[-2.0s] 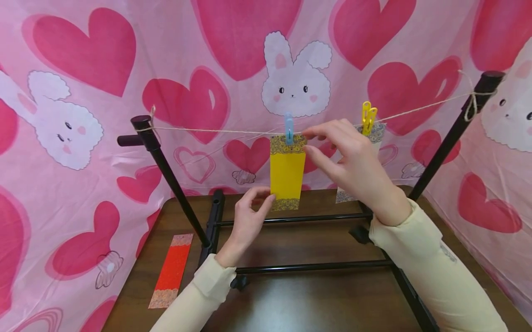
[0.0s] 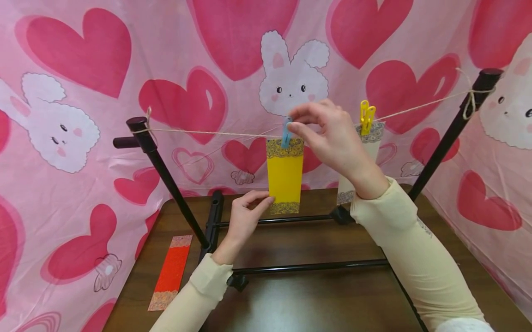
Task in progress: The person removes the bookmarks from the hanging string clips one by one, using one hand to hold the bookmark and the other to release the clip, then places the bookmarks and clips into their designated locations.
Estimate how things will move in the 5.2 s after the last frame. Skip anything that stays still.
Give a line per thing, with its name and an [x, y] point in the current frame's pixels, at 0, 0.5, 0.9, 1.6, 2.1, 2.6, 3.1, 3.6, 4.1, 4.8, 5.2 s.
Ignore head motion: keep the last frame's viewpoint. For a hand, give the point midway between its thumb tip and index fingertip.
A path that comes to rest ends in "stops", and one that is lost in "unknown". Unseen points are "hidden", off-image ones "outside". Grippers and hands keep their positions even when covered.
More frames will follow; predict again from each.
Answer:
yellow bookmark: [285, 177] [284, 177] [284, 177] [281, 178] [280, 181] [279, 184] [277, 187] [276, 191] [272, 196] [262, 206] [255, 209]
light blue clothespin: [287, 134] [285, 130] [284, 124] [288, 114] [295, 120] [308, 128] [312, 138] [317, 150] [325, 156] [338, 162] [347, 167]
left hand: [273, 198] [272, 198] [271, 198] [270, 198] [269, 202] [267, 204] [266, 208] [265, 212] [261, 217] [251, 226] [245, 230]
right hand: [291, 123] [291, 118] [290, 113] [295, 103] [301, 111] [313, 118] [319, 135] [328, 149] [338, 157] [352, 164] [362, 167]

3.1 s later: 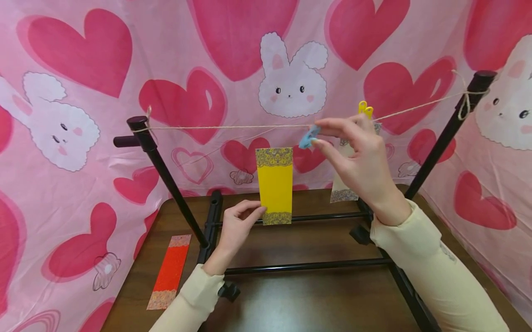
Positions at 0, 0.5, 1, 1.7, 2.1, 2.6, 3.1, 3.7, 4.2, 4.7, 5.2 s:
yellow bookmark: [275, 186] [274, 190] [270, 196] [261, 205] [254, 208] [249, 216] [238, 222] [224, 227] [214, 234] [201, 243] [192, 248]
light blue clothespin: [309, 138] [315, 150] [323, 156] [335, 162] [345, 167] [360, 175] [376, 181] [396, 191] [416, 199] [432, 208] [437, 218]
left hand: [265, 207] [263, 212] [259, 217] [250, 226] [244, 229] [237, 237] [227, 244] [215, 248] [204, 254] [192, 264] [182, 268]
right hand: [317, 135] [326, 149] [335, 157] [349, 164] [360, 167] [376, 176] [392, 183] [412, 194] [431, 202] [448, 212] [454, 220]

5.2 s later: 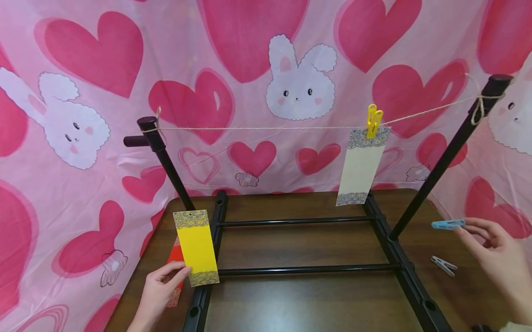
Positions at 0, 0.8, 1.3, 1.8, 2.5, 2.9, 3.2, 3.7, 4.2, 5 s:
yellow bookmark: [197, 248] [180, 254] [177, 250] [173, 248] [181, 252] [185, 257] [188, 259] [189, 261] [185, 260] [185, 262]
light blue clothespin: [448, 225] [452, 237] [450, 240] [450, 243] [451, 253] [449, 259] [447, 260] [447, 260] [445, 265] [441, 269]
left hand: [187, 268] [171, 275] [166, 275] [157, 274] [159, 272] [163, 274] [165, 276] [167, 277] [165, 280] [163, 282]
right hand: [466, 228] [467, 235] [469, 244] [470, 250] [464, 258] [462, 263] [463, 265] [463, 265] [460, 269] [456, 274]

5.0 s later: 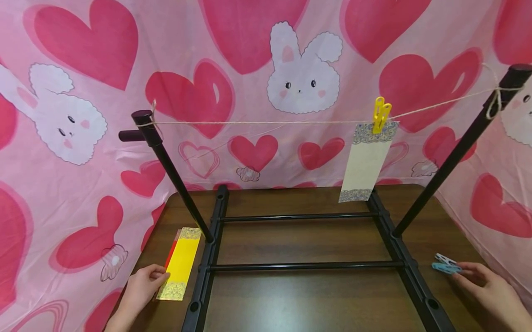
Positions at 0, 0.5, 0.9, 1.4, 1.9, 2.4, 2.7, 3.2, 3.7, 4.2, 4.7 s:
left hand: [163, 277] [163, 279] [163, 280] [165, 275] [176, 267] [193, 257] [205, 250] [225, 242] [238, 236] [254, 231] [269, 223]
right hand: [461, 272] [462, 280] [464, 285] [464, 286] [464, 278] [454, 262] [446, 253] [436, 237] [427, 226] [422, 215] [418, 205]

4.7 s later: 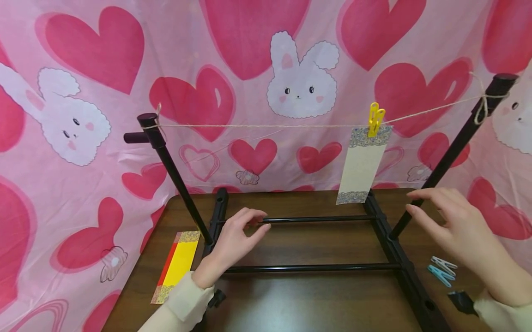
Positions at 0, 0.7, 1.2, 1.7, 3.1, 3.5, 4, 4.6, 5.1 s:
left hand: [268, 224] [287, 213] [301, 206] [313, 201] [343, 182] [348, 182] [353, 186] [346, 185] [343, 184]
right hand: [412, 206] [402, 190] [405, 176] [402, 161] [386, 111] [380, 111] [380, 112] [385, 115] [389, 114]

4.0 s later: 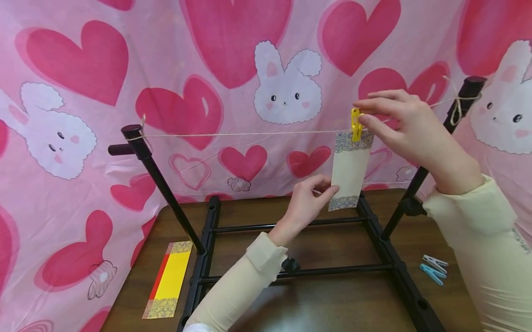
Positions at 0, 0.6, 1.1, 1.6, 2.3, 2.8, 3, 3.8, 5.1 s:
cream bookmark: [349, 172] [345, 174] [343, 173] [342, 173] [340, 173] [339, 175] [339, 175] [337, 180] [328, 193]
yellow clothespin: [357, 125] [358, 129] [359, 126] [357, 118] [357, 115] [358, 114] [362, 113] [372, 122] [381, 139]
left hand: [340, 188] [334, 188] [330, 187] [330, 187] [329, 189] [327, 190] [328, 190] [325, 195] [317, 208]
right hand: [361, 116] [366, 118] [369, 117] [372, 111] [374, 106] [378, 105] [382, 103] [392, 114] [402, 135]

